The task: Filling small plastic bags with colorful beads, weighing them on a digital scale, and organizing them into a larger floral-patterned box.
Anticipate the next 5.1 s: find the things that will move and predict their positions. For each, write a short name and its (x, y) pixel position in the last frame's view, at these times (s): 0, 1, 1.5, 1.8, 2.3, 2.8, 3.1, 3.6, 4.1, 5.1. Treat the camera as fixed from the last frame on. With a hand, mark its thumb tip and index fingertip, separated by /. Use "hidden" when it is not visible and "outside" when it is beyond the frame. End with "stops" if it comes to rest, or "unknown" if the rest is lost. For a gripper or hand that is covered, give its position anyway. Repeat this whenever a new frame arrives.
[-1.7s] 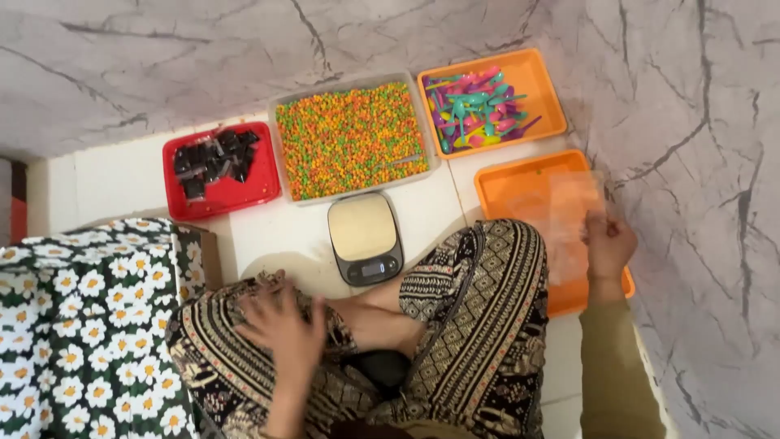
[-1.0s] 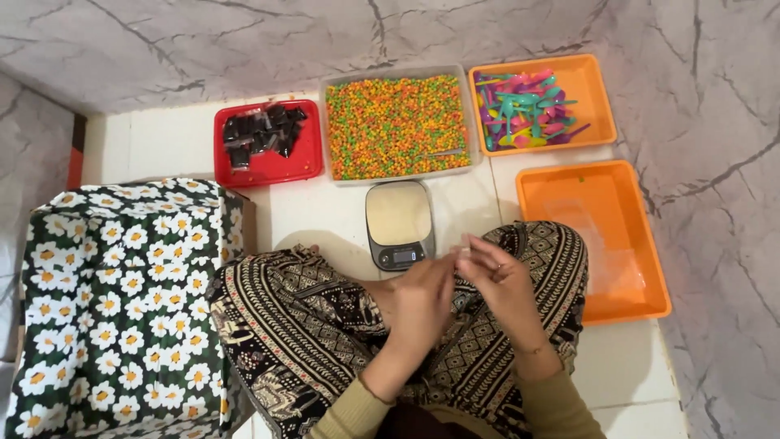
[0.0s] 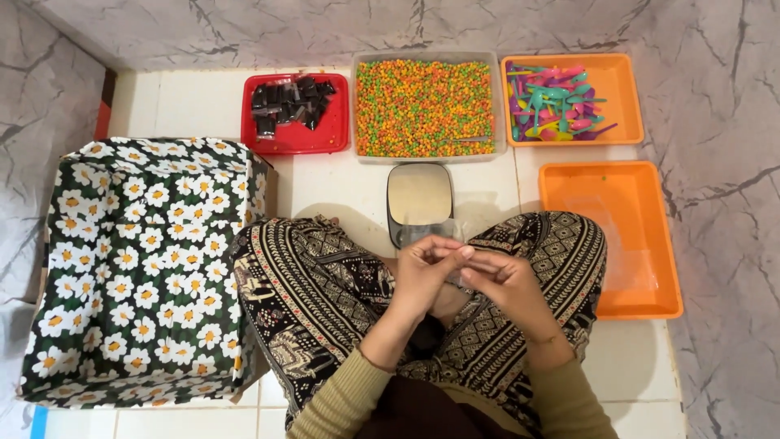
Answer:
clear plastic zip bag: (453, 241) (470, 245) (451, 202) (438, 203) (422, 200) (426, 211) (427, 217) (419, 208) (383, 178) (365, 164)
small teal plastic spoon: hidden hidden hidden hidden hidden (446, 198) (426, 208) (418, 205) (381, 177) (360, 166)
metal spoon: (470, 140) (470, 140) (470, 140) (470, 140) (470, 140) (470, 140) (470, 140) (470, 140) (460, 136) (446, 104)
left hand: (473, 253)/(465, 244) (484, 276)/(467, 212) (477, 231)/(459, 175) (464, 224)/(428, 172) (453, 220)/(412, 168) (452, 231)/(416, 176) (453, 236)/(424, 186) (435, 226)/(427, 187) (408, 192)/(391, 152) (393, 174)/(366, 140)
right hand: (462, 272)/(457, 255) (483, 243)/(481, 235) (526, 154)/(526, 149) (514, 133)/(519, 121) (535, 124)/(536, 118) (471, 195)/(462, 190) (443, 206)/(444, 201) (431, 203)/(431, 199) (466, 135)/(466, 131) (475, 80)/(470, 98)

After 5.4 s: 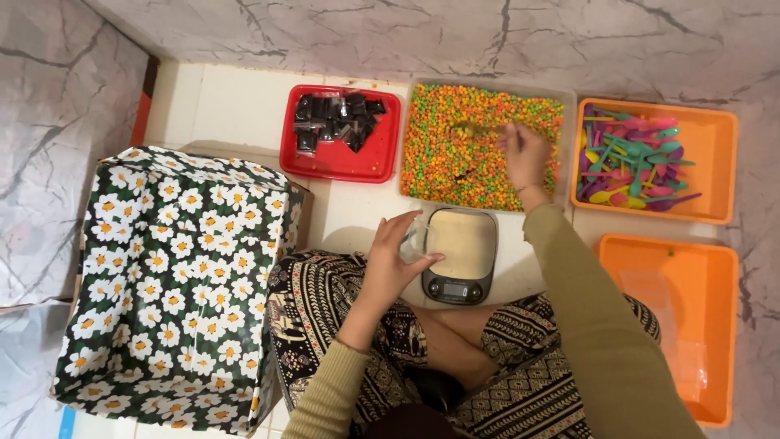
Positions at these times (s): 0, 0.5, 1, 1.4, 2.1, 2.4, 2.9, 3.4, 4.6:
clear plastic zip bag: (414, 239) (421, 179) (451, 155) (434, 160) (431, 163) (450, 162) (457, 162) (448, 164) (464, 151)
metal spoon: (484, 128) (490, 153) (492, 139) (545, 173) (500, 177) (517, 147) (546, 148) (513, 175) (537, 181)
left hand: (444, 258)/(420, 211) (432, 200)/(413, 161) (469, 176)/(442, 138) (453, 173)/(431, 144) (442, 180)/(423, 142) (461, 184)/(442, 144) (483, 178)/(461, 143) (465, 184)/(447, 145) (481, 161)/(459, 135)
right hand: (510, 124)/(499, 136) (528, 146)/(521, 149) (523, 126)/(512, 130) (568, 164)/(562, 168) (542, 169)/(535, 176) (568, 136)/(553, 141) (582, 169)/(571, 167) (553, 180)/(545, 182) (562, 177)/(548, 192)

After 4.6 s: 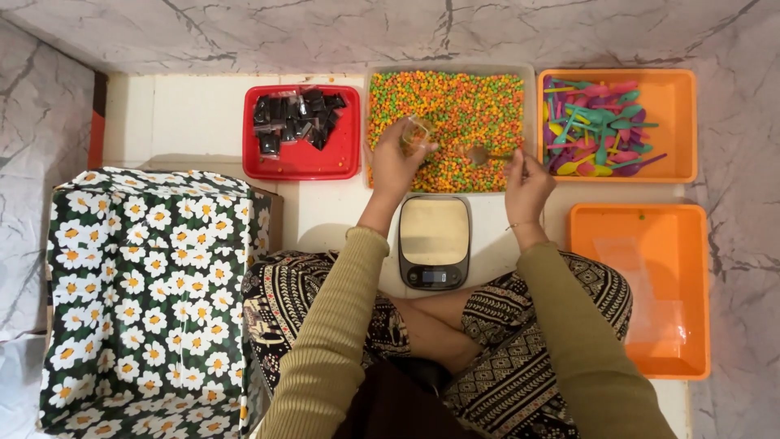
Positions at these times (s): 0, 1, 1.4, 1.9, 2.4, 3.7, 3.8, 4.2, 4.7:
clear plastic zip bag: (417, 134) (421, 150) (418, 162) (435, 216) (422, 236) (425, 245) (425, 245) (425, 245) (403, 239)
metal spoon: (492, 156) (471, 139) (495, 170) (456, 177) (458, 206) (470, 155) stops
left hand: (434, 143)/(410, 119) (450, 161)/(413, 130) (451, 177)/(419, 138) (463, 238)/(432, 189) (397, 238)/(407, 228) (359, 262)/(356, 245) (361, 261)/(357, 244) (365, 263)/(360, 244) (421, 282)/(379, 224)
right hand: (515, 149)/(505, 166) (511, 159)/(504, 155) (537, 179)/(539, 180) (455, 211)/(454, 203) (450, 256)/(451, 247) (513, 222)/(517, 212) (519, 222)/(520, 212) (486, 221)/(492, 211) (423, 241)/(425, 235)

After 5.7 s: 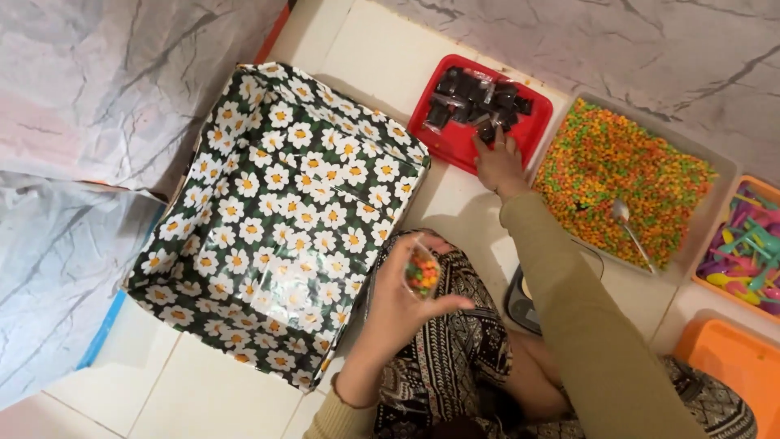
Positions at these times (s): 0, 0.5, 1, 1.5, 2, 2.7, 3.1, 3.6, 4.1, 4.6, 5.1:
clear plastic zip bag: (422, 271) (439, 251) (540, 337) outside outside outside outside outside outside outside outside
small black sachet: (486, 130) (501, 166) (561, 345) (607, 436) outside outside hidden hidden hidden hidden outside
left hand: (473, 301)/(440, 241) (486, 272)/(447, 223) (559, 348)/(544, 304) (631, 436)/(625, 400) outside outside outside outside outside outside outside
right hand: (475, 158)/(474, 139) (500, 191)/(501, 168) (531, 402)/(555, 356) outside outside outside outside outside outside outside outside

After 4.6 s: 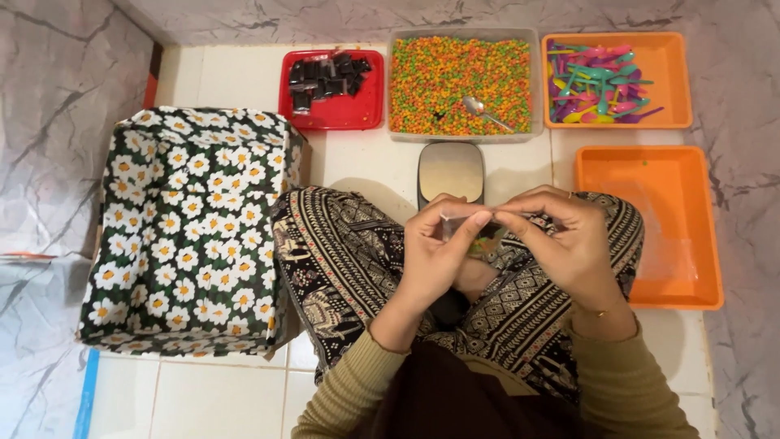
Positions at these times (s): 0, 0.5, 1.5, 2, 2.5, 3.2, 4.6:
clear plastic zip bag: (479, 234) (459, 246) (159, 303) (151, 319) (137, 311) (133, 311) (122, 305)
small black sachet: hidden (460, 235) (138, 300) (129, 306) (122, 311) hidden hidden
left hand: (491, 220)/(489, 212) (437, 226)/(443, 224) (91, 309)/(96, 306) (103, 324)/(102, 320) (92, 324)/(94, 323) (74, 315)/(62, 308) (478, 187)/(484, 174)
right hand: (500, 218)/(499, 213) (470, 227)/(465, 220) (409, 225)/(395, 192) (429, 206)/(421, 181) (440, 198)/(433, 182) (455, 191)/(451, 174) (631, 212)/(649, 211)

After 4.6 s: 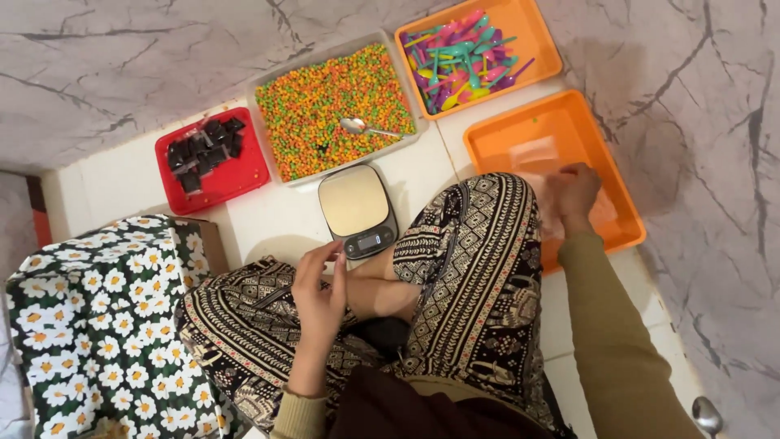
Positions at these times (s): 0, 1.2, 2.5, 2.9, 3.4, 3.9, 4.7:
clear plastic zip bag: (542, 183) (401, 278) (381, 267) (381, 266) (368, 230) (362, 220) (350, 234)
left hand: (343, 253)/(343, 239) (386, 294)/(383, 280) (377, 284)/(366, 295) (394, 293)/(369, 227) (397, 242)/(376, 192) (385, 238)/(354, 192) (377, 241)/(336, 198)
right hand: (548, 175)/(565, 169) (382, 309)/(400, 281) (402, 266)/(399, 260) (397, 258)/(396, 248) (434, 135)/(435, 129) (433, 91)/(431, 90) (348, 213)/(340, 197)

